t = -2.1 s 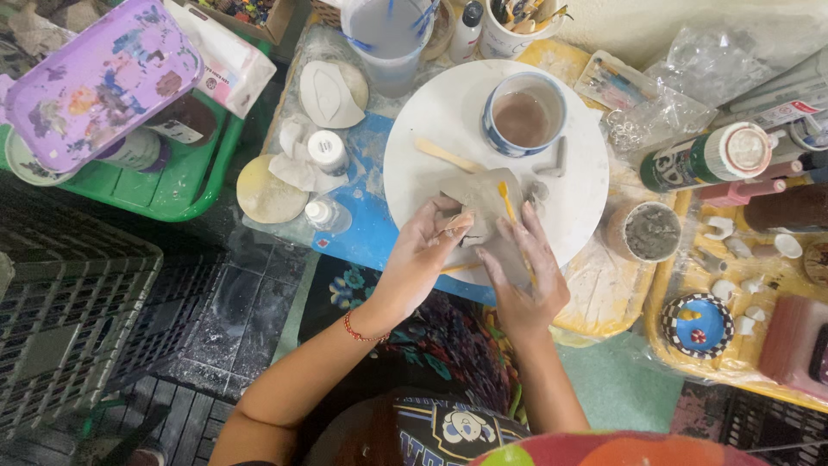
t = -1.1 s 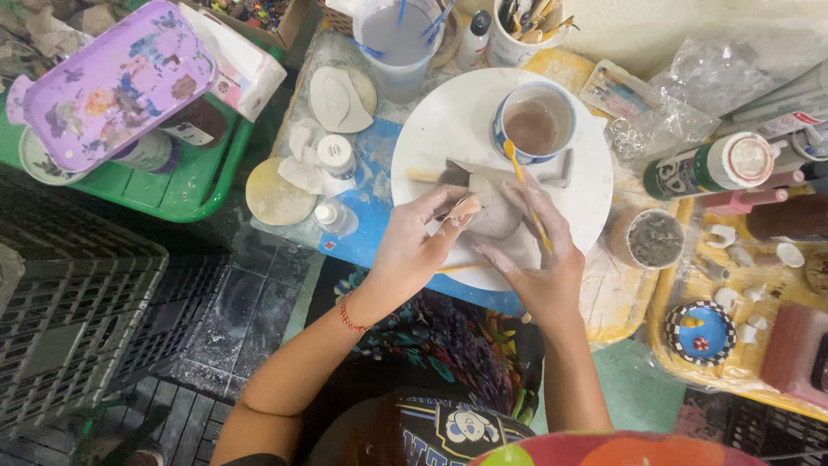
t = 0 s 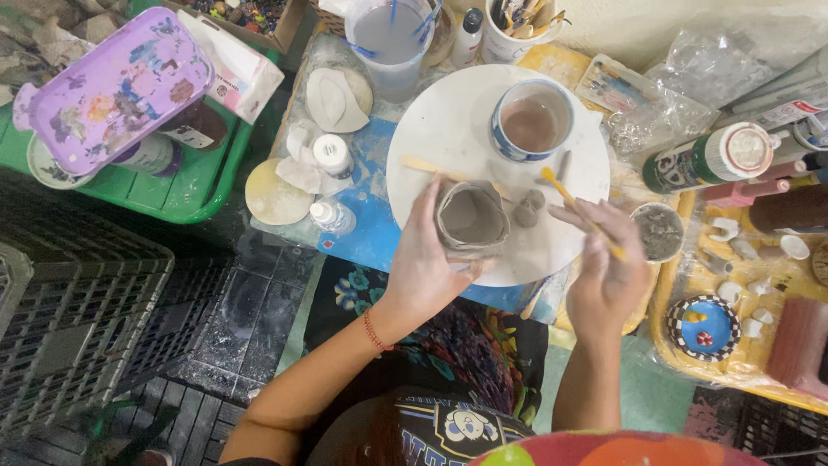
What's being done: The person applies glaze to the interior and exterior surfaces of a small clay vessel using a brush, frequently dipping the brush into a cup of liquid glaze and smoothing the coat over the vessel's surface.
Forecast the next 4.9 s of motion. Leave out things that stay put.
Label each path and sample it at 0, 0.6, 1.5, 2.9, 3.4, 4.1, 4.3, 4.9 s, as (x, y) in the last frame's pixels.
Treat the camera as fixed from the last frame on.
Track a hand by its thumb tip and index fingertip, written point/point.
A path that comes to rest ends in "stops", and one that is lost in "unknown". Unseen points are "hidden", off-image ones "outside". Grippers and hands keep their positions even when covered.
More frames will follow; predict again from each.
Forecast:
small gray clay vessel: (471, 219) (467, 200) (498, 198) (489, 189) (490, 192) (491, 196) stops
yellow brush: (582, 214) (573, 141) (562, 245) (525, 239) (532, 249) (536, 260) (530, 260) (525, 258)
left hand: (491, 264)/(433, 175) (493, 250)/(425, 139) (499, 242)/(493, 172) (496, 248)/(487, 183) (497, 253)/(493, 185) (501, 257)/(497, 182) (500, 256)/(493, 179) (500, 256)/(487, 177)
right hand: (586, 231)/(586, 203) (568, 143)/(567, 138) (564, 241)/(577, 241) (534, 246)/(548, 252) (540, 261)/(555, 269) (540, 267)/(555, 275) (535, 265)/(550, 275) (534, 268)/(547, 277)

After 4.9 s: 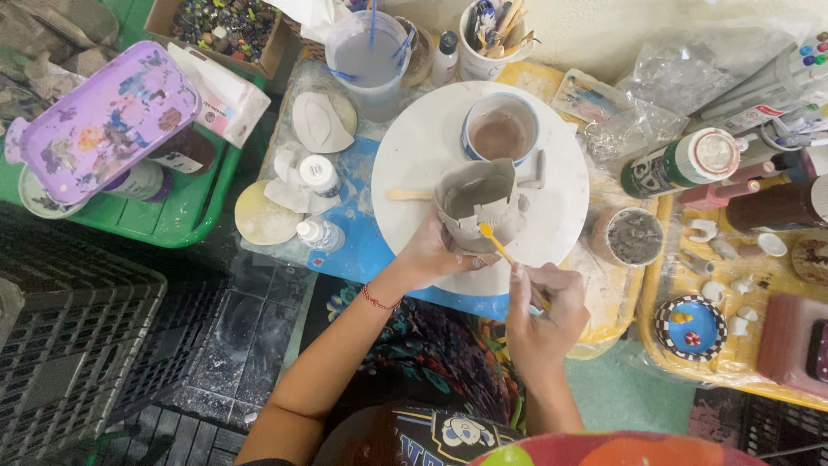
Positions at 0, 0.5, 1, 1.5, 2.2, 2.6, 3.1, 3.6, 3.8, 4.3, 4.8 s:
small gray clay vessel: (477, 207) (483, 213) (485, 215) (487, 218) (449, 222) (449, 227) (448, 225) (461, 242) (470, 241) stops
yellow brush: (512, 263) (523, 209) (558, 209) (556, 196) (541, 181) (548, 166) (555, 167) (561, 169) (571, 206) (521, 253) (530, 251)
left hand: (489, 262)/(474, 186) (489, 269)/(476, 186) (489, 270)/(479, 184) (487, 274)/(478, 182) (470, 264)/(423, 179) (481, 262)/(453, 232) (462, 263)/(450, 242) (455, 277)/(454, 249) (469, 290)/(463, 250) (457, 289)/(455, 250) (462, 279)/(461, 252)
right hand: (521, 272)/(534, 281) (539, 218)/(541, 208) (513, 214)/(521, 179) (503, 240)/(521, 175) (513, 244)/(511, 208) (552, 174)/(565, 171) (514, 142)/(523, 142) (568, 168)/(559, 169) (588, 206)/(583, 214) (526, 252)/(531, 246) (538, 247)/(543, 242)

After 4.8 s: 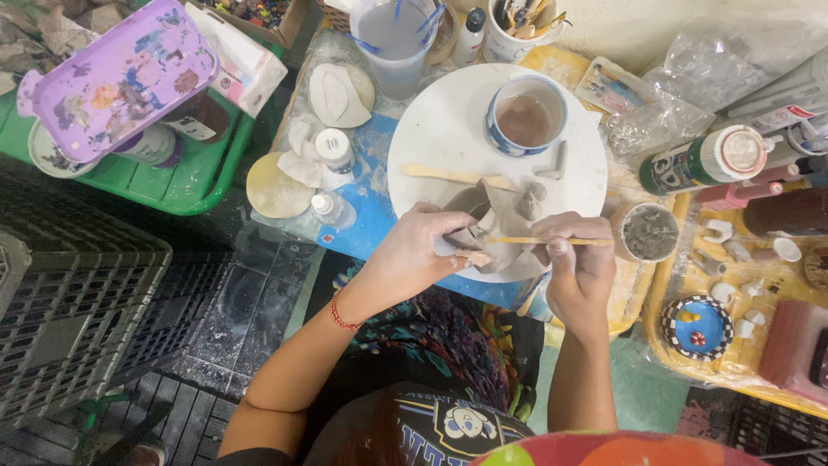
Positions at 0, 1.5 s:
small gray clay vessel: (492, 227) (459, 208)
yellow brush: (546, 241) (603, 156)
left hand: (474, 264)/(475, 237) (471, 242)/(465, 221)
right hand: (554, 237)/(560, 232) (608, 158)/(620, 155)

